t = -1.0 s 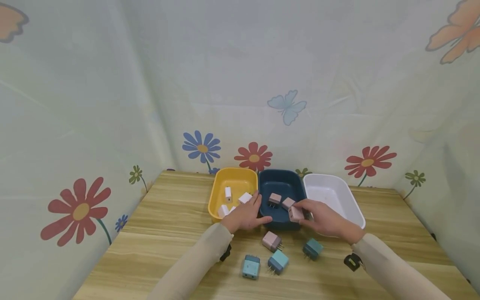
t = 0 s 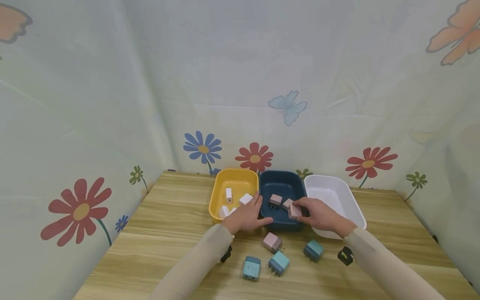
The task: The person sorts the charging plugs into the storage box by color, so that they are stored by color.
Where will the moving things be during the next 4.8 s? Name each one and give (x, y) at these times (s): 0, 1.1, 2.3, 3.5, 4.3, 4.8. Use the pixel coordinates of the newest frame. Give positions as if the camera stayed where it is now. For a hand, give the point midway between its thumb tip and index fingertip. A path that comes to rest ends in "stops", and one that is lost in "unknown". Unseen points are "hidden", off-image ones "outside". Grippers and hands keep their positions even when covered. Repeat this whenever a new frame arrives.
right hand: (288, 210) (287, 211) (287, 210) (276, 231) (267, 237) (265, 239)

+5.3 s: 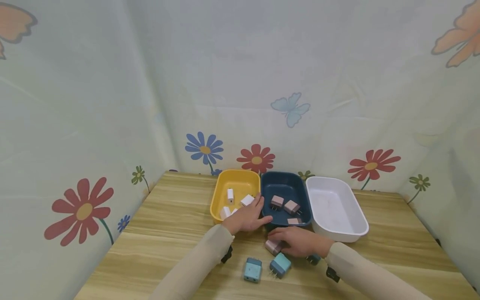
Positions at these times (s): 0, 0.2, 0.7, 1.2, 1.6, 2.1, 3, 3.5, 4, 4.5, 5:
pink charging plug: (273, 246) (274, 246) (280, 246) (286, 243) (290, 237) (294, 224) (290, 208) (284, 205) (280, 210) (279, 210) (277, 216)
right hand: (268, 243) (269, 243) (274, 244) (280, 241) (283, 235) (286, 224) (283, 208) (277, 206) (273, 211) (272, 211) (275, 208)

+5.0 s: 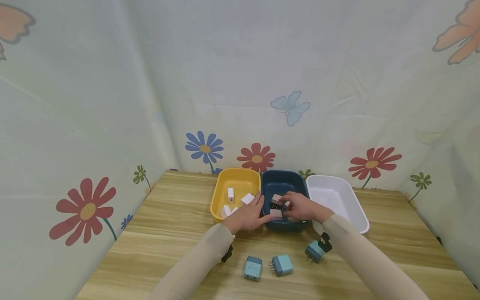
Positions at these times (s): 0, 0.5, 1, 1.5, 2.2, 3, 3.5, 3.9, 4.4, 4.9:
teal charging plug: (253, 268) (253, 268) (253, 268) (253, 268) (253, 268) (255, 267) (255, 267) (256, 264) (271, 251) (290, 236)
right hand: (275, 207) (284, 204) (304, 202) (332, 203) (346, 210) (348, 213) unknown

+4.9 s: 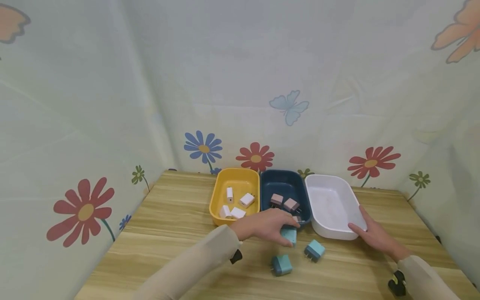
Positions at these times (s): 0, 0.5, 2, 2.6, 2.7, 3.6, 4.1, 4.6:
teal charging plug: (289, 236) (300, 222) (318, 211) (320, 209) (320, 210) (324, 215) stops
left hand: (290, 235) (301, 220) (316, 208) (318, 206) (318, 206) (312, 197) (305, 201) (298, 211)

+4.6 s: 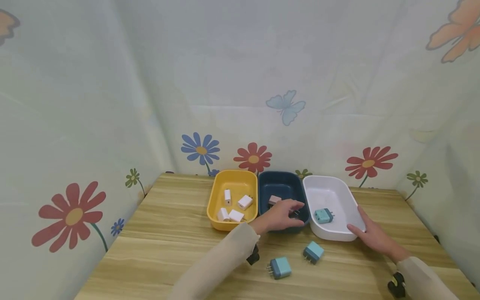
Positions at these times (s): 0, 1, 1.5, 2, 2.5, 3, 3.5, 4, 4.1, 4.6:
teal charging plug: (281, 268) (281, 268) (282, 268) (281, 267) (281, 265) (287, 253) (293, 241) (302, 230) (304, 227) (317, 217)
left hand: (298, 212) (279, 257) (279, 265) (278, 265) (278, 263) (284, 252) (289, 239) (299, 229) (300, 226) (310, 216)

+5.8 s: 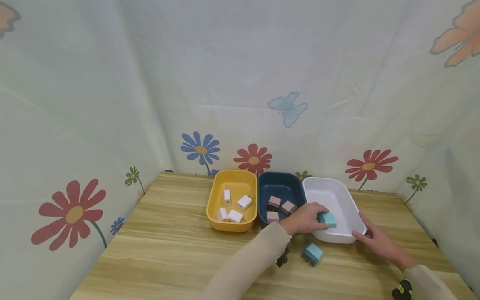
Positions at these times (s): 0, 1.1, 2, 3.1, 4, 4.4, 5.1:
teal charging plug: (313, 253) (313, 253) (313, 253) (314, 253) (308, 255) (306, 254) (304, 237)
left hand: (321, 218) (315, 220) (310, 243) (312, 250) (305, 253) (303, 252) (302, 235)

